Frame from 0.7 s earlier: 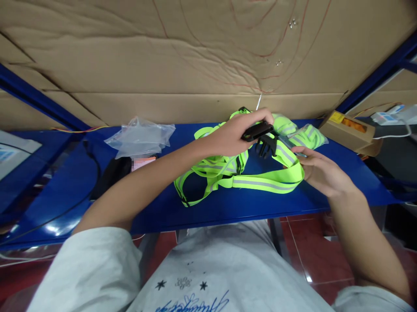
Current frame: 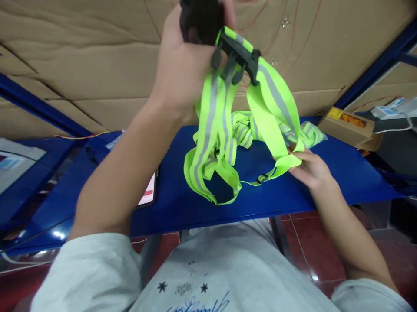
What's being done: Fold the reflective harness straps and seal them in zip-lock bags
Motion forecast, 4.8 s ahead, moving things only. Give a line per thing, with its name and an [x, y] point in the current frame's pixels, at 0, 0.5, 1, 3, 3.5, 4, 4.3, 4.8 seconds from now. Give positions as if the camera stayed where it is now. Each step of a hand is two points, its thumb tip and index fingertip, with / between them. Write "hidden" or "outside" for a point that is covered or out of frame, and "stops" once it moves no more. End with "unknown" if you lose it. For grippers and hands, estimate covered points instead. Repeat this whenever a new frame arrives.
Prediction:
neon reflective harness with black buckle: [231, 121] [212, 117] [216, 124] [245, 171] [236, 165] [235, 169] stops
left hand: [225, 67]/[230, 32] [203, 60]/[200, 32] [183, 37]/[179, 15] [136, 97]/[131, 83] [229, 143]/[222, 122] [224, 148]/[218, 128] stops
right hand: [287, 153]/[288, 150] [265, 155]/[261, 149] [263, 177]/[269, 181] unknown

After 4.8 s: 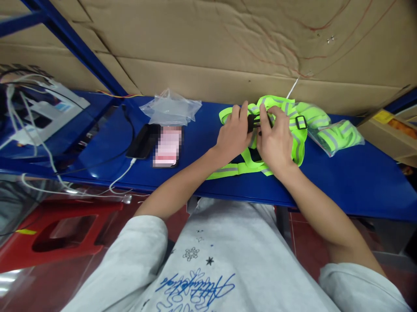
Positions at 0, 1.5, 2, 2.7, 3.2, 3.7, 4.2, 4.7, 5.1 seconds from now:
neon reflective harness with black buckle: [255, 152] [243, 140] [256, 147] [241, 137] [239, 139] [254, 104] [225, 143] [237, 150] [229, 148]
left hand: [253, 127]/[248, 104] [238, 135]/[241, 136] [235, 157]/[241, 146] [231, 137]/[235, 132] [236, 134]/[232, 111] [246, 94]/[259, 102] [212, 114]/[235, 121] [234, 130]/[238, 142] [237, 136]/[241, 134]
right hand: [263, 129]/[258, 105] [249, 137]/[242, 141] unknown

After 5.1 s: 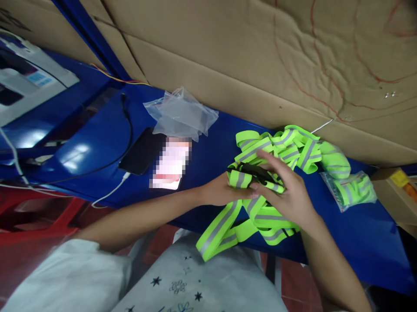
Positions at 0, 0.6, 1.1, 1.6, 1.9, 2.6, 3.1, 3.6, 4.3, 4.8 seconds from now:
neon reflective harness with black buckle: [251, 206] [257, 202] [254, 201] [254, 198] [258, 195] [254, 187] [283, 181] [284, 167] [275, 176] [259, 186]
left hand: [264, 195]/[265, 185] [271, 189]/[266, 202] [272, 195]/[283, 203] [270, 177]/[269, 196] [268, 189]/[282, 198] [271, 192]/[276, 193] [268, 222]/[270, 214] [272, 197]/[270, 190] [275, 208]/[274, 192] [272, 201]/[273, 191]
right hand: [253, 185]/[257, 151] [303, 183]/[282, 144] [282, 180]/[278, 164] [278, 191]/[285, 151] [277, 182]/[286, 165] [276, 191]/[268, 184] [294, 179]/[307, 161] unknown

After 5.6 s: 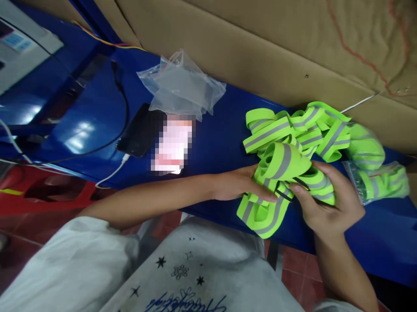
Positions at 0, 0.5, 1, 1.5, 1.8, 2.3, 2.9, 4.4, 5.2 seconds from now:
neon reflective harness with black buckle: [281, 182] [277, 177] [276, 174] [272, 175] [269, 173] [273, 177] [288, 177] [274, 182] [288, 169]
left hand: [284, 203]/[293, 187] [288, 187]/[296, 173] [284, 198]/[279, 148] [281, 164]/[275, 153] [285, 174]/[274, 154] [284, 174]/[277, 150] [284, 181]/[294, 171] [279, 205]/[266, 169] [180, 68]/[176, 69]
right hand: [287, 185]/[316, 162] [283, 189]/[279, 188] [285, 178]/[288, 151] [290, 170]/[287, 154] [287, 176]/[289, 152] [271, 184]/[275, 167] [287, 187]/[298, 171] [261, 193]/[274, 168] [281, 171]/[290, 156]

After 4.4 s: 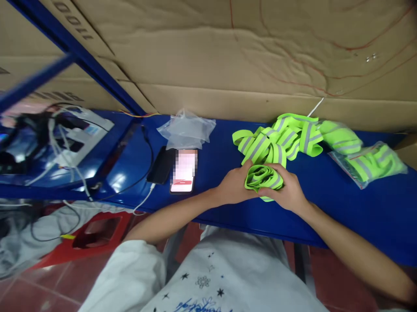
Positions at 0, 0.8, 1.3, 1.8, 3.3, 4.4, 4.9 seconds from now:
neon reflective harness with black buckle: [263, 179] [273, 167] [275, 170] [331, 195] [272, 186] [267, 178] [243, 173]
clear zip-lock bag: hidden [194, 127] [202, 126] [274, 188] [230, 168] [227, 168] [246, 174]
left hand: [271, 197]/[257, 171] [182, 119]/[180, 120] [186, 117]/[186, 116] [253, 191]/[261, 191] [260, 207]/[276, 170] [267, 197]/[280, 163] [286, 193]/[297, 157]
right hand: [253, 190]/[261, 169] [265, 169]/[273, 157] [268, 170]/[276, 157] [317, 221]/[317, 164] [259, 182]/[272, 173] [268, 176]/[271, 166] [284, 177]/[268, 191]

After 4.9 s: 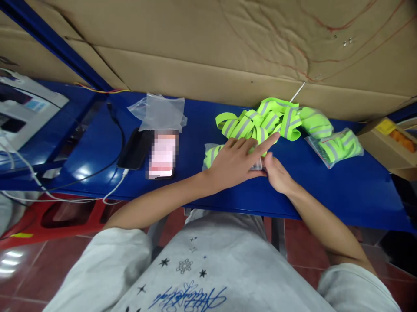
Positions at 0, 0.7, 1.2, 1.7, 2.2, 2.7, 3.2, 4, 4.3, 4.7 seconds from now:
neon reflective harness with black buckle: [225, 156] [224, 167] [223, 164] [226, 165] [230, 171] [233, 175] [233, 177] [233, 180] stops
clear zip-lock bag: [228, 157] [226, 162] [226, 157] [229, 159] [232, 165] [234, 169] [235, 171] [233, 176] stops
left hand: [265, 174]/[276, 138] [236, 141]/[239, 148] [223, 125]/[234, 135] [223, 127]/[236, 137] [229, 135]/[241, 143] [233, 141]/[245, 146] [235, 143]/[243, 148] [241, 152]/[243, 158] [245, 158]/[243, 161] [240, 148]/[242, 158]
right hand: [263, 157]/[249, 173] [252, 159]/[260, 164] [252, 151]/[259, 157] [255, 151]/[258, 154] [253, 156]/[257, 158] [254, 158]/[257, 160] [249, 159]/[253, 161] [247, 161]/[247, 161] [244, 163]/[247, 165] [247, 162]/[255, 165]

